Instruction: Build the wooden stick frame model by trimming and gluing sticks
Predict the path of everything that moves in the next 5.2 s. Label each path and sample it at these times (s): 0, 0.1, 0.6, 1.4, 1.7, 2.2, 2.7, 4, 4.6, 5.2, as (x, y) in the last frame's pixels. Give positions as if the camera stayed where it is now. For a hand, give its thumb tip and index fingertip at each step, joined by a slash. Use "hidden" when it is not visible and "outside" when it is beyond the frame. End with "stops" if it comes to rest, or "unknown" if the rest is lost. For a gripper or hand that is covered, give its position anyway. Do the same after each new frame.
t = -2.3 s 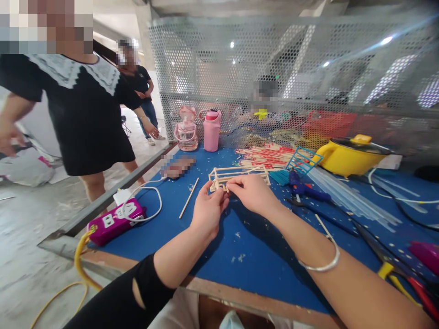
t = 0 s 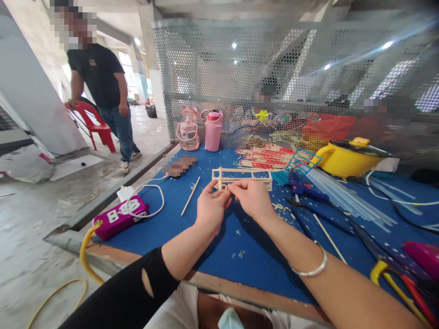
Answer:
wooden stick frame model: (241, 179) (241, 179) (241, 179) (250, 192) stops
blue-handled pliers: (311, 212) (311, 212) (311, 212) (311, 212) (311, 212) (306, 212) hidden outside outside (302, 200)
tiny wooden stick piece: hidden hidden hidden hidden hidden (241, 262) (266, 278) (288, 285) (296, 295) (301, 173)
left hand: (231, 189)/(218, 179) (231, 190)/(218, 179) (231, 189)/(218, 179) (279, 298)/(275, 285) (277, 302)/(265, 286) (245, 268)/(235, 250) (268, 274)/(275, 288) (289, 284)/(281, 281) (292, 296)/(299, 296) (302, 179)/(298, 176)
right hand: (230, 185)/(227, 192) (229, 185)/(227, 193) (229, 186)/(227, 192) (285, 302)/(272, 301) (272, 291)/(261, 287) (314, 224)/(315, 226) unknown

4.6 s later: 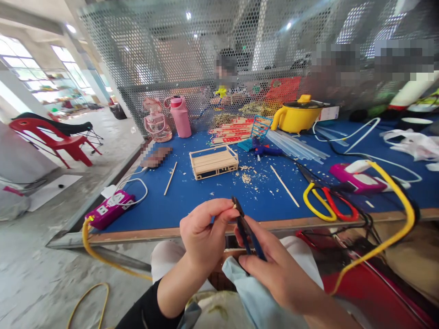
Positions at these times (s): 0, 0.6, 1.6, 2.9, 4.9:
blue-handled pliers: (245, 230) (240, 150) (238, 164) (237, 164) (259, 164)
red and yellow scissors: (320, 191) (320, 191) (320, 191) (320, 191) (249, 179)
tiny wooden stick piece: (233, 207) (227, 131) (225, 151) (226, 151) (236, 154)
left hand: (232, 208)/(233, 206) (227, 134)/(228, 134) (225, 153)/(232, 157) (227, 149)/(230, 157) (233, 154)/(234, 165)
right hand: (241, 254)/(226, 217) (237, 168)/(223, 148) (240, 179)/(232, 152) (239, 178)/(233, 164) (244, 186)/(242, 183)

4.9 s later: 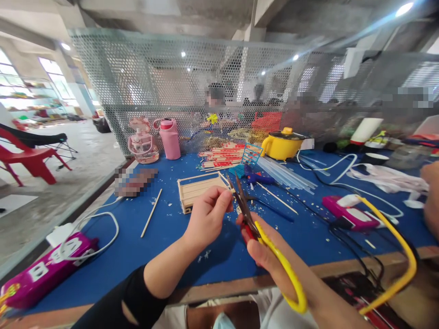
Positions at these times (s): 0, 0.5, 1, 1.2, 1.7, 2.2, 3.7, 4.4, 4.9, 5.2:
wooden stick frame model: (201, 191) (201, 191) (201, 191) (201, 191) (201, 191) (201, 191) (201, 191) (201, 191) (201, 191) (211, 185)
red and yellow scissors: (254, 230) (251, 230) (251, 227) (250, 228) (249, 223) (325, 239) (305, 224) stops
tiny wooden stick piece: (233, 190) (237, 197) (238, 197) (239, 199) (239, 199) (246, 204) (249, 213) (231, 211) (203, 221) (203, 222)
left hand: (230, 190)/(231, 203) (236, 196)/(235, 210) (236, 199)/(236, 211) (236, 199)/(236, 211) (239, 202)/(238, 213) (247, 208)/(244, 209) (249, 214)/(250, 216) (232, 214)/(236, 214) (187, 216)/(181, 208) (193, 199)/(187, 198)
right hand: (247, 238)/(239, 224) (264, 250)/(235, 234) (243, 237)/(234, 218) (240, 234)/(240, 243) (239, 227)/(245, 243) (306, 235)/(322, 228) (250, 214)/(249, 223) (230, 216)/(234, 221) (204, 221)/(203, 224) (203, 222)/(202, 222)

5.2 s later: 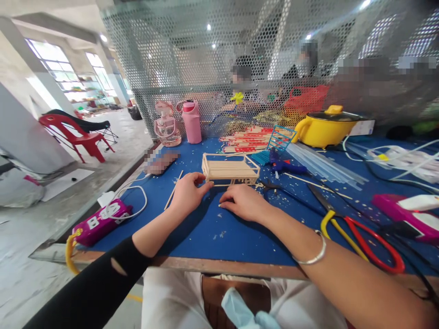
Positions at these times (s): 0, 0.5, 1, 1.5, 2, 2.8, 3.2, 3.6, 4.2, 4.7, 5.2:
wooden stick frame model: (230, 170) (232, 155) (232, 156) (232, 156) (241, 160) (244, 165) (239, 165) (240, 168) stops
tiny wooden stick piece: (220, 206) (224, 185) (232, 164) (232, 166) (239, 168) (236, 174) (230, 173) (227, 178) (225, 181) stops
left hand: (212, 183)/(206, 181) (213, 155)/(215, 157) (221, 159)/(227, 157) (214, 157)/(223, 158) (217, 165)/(225, 170) (221, 172)/(232, 176) (220, 172)/(231, 174) (226, 177)/(229, 176) (228, 184)/(231, 183) stops
right hand: (221, 206)/(219, 205) (226, 186)/(225, 190) (238, 165)/(236, 166) (235, 169)/(232, 170) (240, 167)/(241, 172) (235, 172)/(236, 175) (230, 172)/(229, 173) (229, 179)/(227, 184) (228, 179)/(219, 178) (226, 181)/(218, 178) (233, 177)/(226, 171)

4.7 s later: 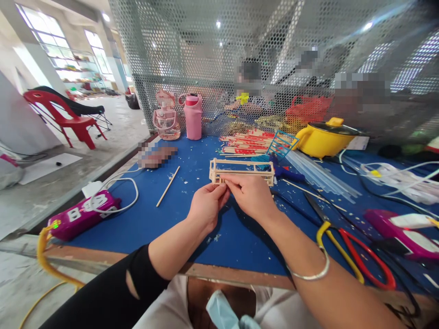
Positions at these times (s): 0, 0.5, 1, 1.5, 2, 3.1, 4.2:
right hand: (226, 181)/(218, 177) (234, 178)/(227, 171) (230, 175)/(225, 183) (228, 177)/(224, 182) (231, 179)/(228, 190) (228, 185)/(222, 178) (237, 183)/(227, 169)

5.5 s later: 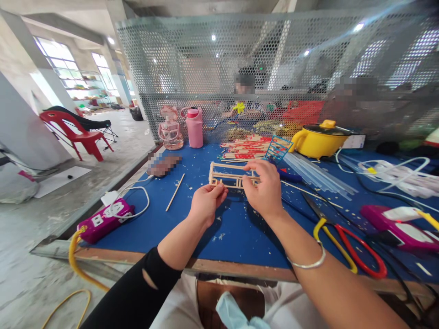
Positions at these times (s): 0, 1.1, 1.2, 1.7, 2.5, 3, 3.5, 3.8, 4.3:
wooden stick frame model: (237, 176) (240, 175) (243, 178) (240, 181) (239, 181) (244, 179) (233, 185) (226, 182) (223, 186)
left hand: (223, 183)/(224, 186) (232, 171)/(228, 178) (239, 168)/(233, 174) (239, 158)/(238, 162) (255, 169)/(256, 175) (254, 166)/(252, 170) (251, 165)/(258, 166) (246, 169)/(253, 167) (238, 184)/(242, 169)
right hand: (248, 174)/(244, 169) (287, 204)/(283, 195) (261, 184)/(251, 175) (248, 155)/(239, 153) (252, 166)/(252, 168) (251, 164)/(251, 166) (252, 167)/(249, 169) (247, 172)/(242, 172) (258, 173)/(252, 166)

